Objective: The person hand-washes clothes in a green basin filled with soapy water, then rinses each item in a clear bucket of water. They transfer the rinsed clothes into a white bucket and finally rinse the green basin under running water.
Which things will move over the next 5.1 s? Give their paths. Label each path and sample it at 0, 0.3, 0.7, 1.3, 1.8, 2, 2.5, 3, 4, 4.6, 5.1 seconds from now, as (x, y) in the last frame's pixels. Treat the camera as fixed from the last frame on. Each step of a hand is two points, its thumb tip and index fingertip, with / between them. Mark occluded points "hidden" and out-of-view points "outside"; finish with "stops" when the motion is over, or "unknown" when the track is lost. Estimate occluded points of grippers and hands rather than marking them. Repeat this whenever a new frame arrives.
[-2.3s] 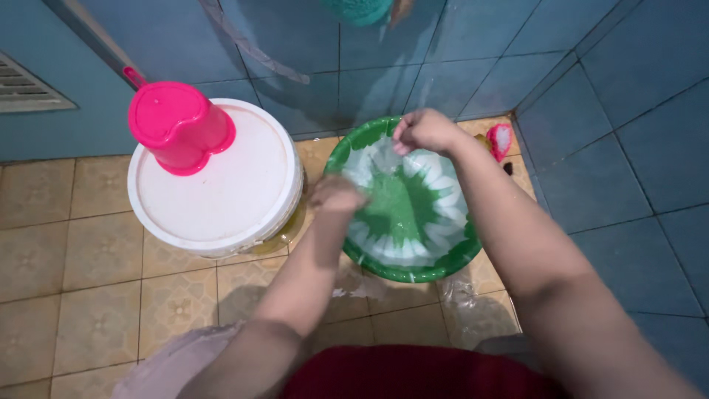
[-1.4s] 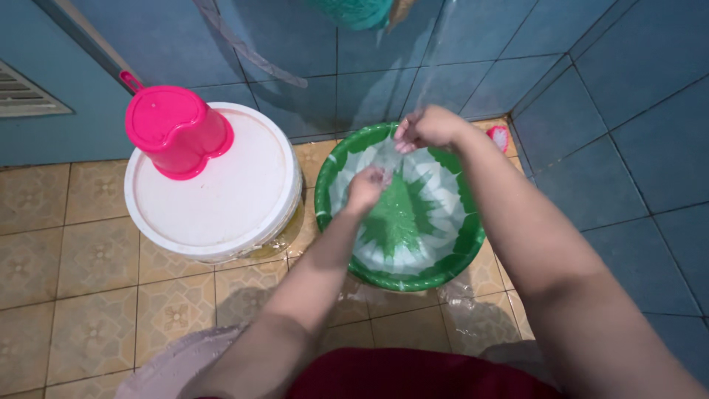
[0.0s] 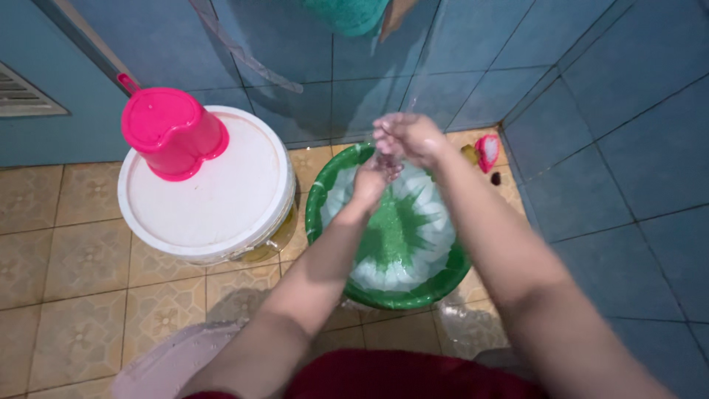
green and white plastic basin: (390, 225) (390, 225) (390, 225) (409, 224) (496, 188) (564, 135) (584, 137) (423, 209) (409, 218) (425, 207) (430, 213)
left hand: (391, 166)/(394, 159) (364, 149)/(392, 144) (398, 138)/(398, 137) (353, 238)/(308, 213) (406, 233)/(407, 229) (446, 187)/(448, 179) (429, 180)/(424, 172) (349, 229)/(331, 220) (382, 171)/(388, 175) (347, 217)/(331, 176) (398, 178)/(397, 170)
right hand: (388, 126)/(380, 125) (369, 126)/(364, 117) (401, 120)/(393, 116) (460, 213)/(468, 188) (571, 188)/(578, 170) (662, 187)/(679, 175) (666, 184)/(693, 167) (492, 214)/(504, 211) (394, 143)/(390, 140) (386, 163)/(379, 162) (397, 159)/(390, 157)

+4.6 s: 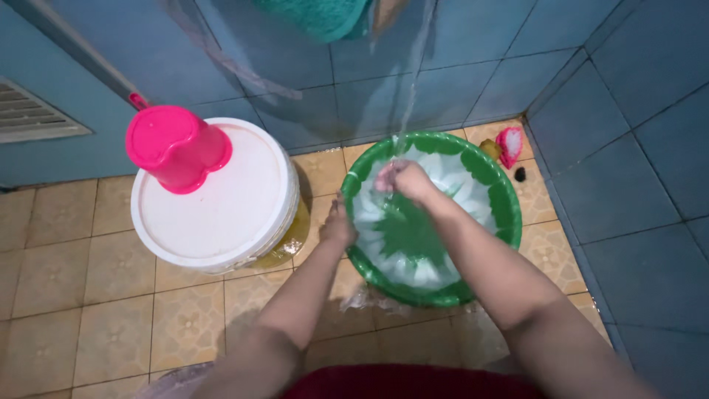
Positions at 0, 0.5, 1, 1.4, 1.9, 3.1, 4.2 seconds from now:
green and white plastic basin: (430, 218) (436, 224) (454, 210) (519, 208) (520, 147) (451, 140) (380, 145)
left hand: (351, 230)/(335, 190) (402, 190)/(401, 181) (386, 229)/(382, 217) (449, 212)/(445, 194) (487, 183)/(486, 160) (328, 135)/(305, 134) (358, 136)/(356, 100)
right hand: (389, 175)/(382, 174) (400, 171)/(392, 169) (402, 176)/(398, 178) (455, 237)/(440, 197) (480, 203)/(478, 195) (482, 96)/(471, 74) (412, 73)/(407, 63)

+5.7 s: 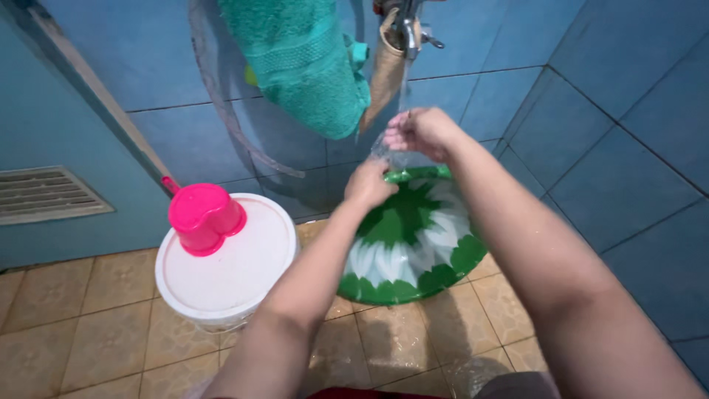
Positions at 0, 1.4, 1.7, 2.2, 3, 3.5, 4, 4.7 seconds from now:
green and white plastic basin: (408, 233) (414, 215) (444, 196) (437, 221) (500, 273) (497, 285) (398, 231) (322, 264)
black bucket of clothes: hidden hidden hidden hidden outside outside (594, 318) (528, 312)
left hand: (396, 190)/(392, 170) (409, 206)/(403, 191) (305, 189)/(321, 204) (345, 249)/(358, 248) (412, 242)/(419, 244) (418, 248)/(423, 250) (317, 237)/(319, 229) (205, 283)/(220, 277)
right hand: (402, 122)/(393, 123) (463, 210)/(456, 191) (526, 217)/(522, 208) (520, 217)/(517, 206) outside outside (492, 329)/(500, 291) (444, 262)/(436, 246)

